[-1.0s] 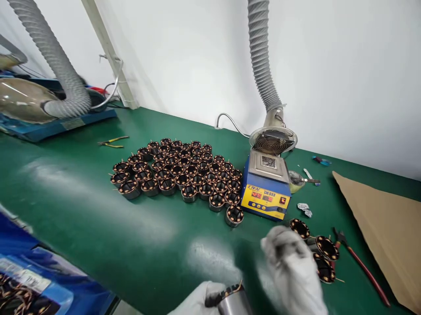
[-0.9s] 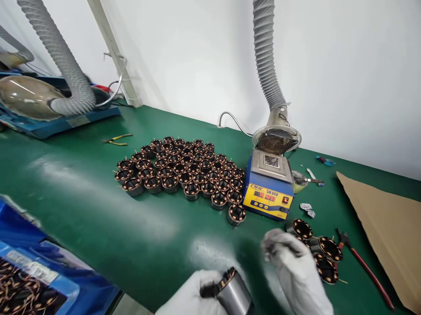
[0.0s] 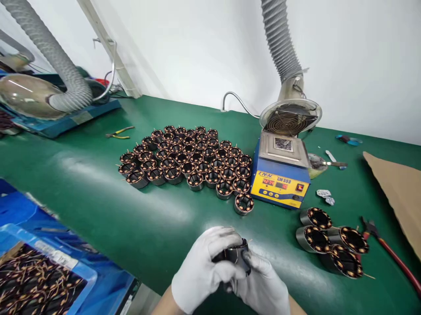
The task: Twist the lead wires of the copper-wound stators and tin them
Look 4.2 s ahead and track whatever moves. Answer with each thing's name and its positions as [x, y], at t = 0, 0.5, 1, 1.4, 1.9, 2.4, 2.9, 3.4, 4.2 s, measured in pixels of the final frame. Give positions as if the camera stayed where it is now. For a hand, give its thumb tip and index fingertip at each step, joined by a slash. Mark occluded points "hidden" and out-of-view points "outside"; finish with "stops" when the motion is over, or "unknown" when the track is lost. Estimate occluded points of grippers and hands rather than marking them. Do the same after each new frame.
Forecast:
copper-wound stator: [236, 259] [236, 266] [236, 260] [239, 268] [232, 263] [232, 257] stops
left hand: [242, 276]/[243, 242] [222, 227]/[229, 237] [212, 219]/[214, 215] [235, 262]/[233, 243] [221, 233]/[222, 231] [208, 220]/[209, 214] [226, 234]/[222, 233] [221, 230]/[224, 231] [229, 227]/[226, 225]
right hand: [244, 255]/[231, 248] [243, 260]/[225, 252] [244, 252]/[225, 249] [245, 251]/[222, 259] [229, 276]/[224, 249] [219, 265]/[230, 248] [220, 266]/[230, 249] [222, 265]/[233, 238] [225, 265]/[233, 239]

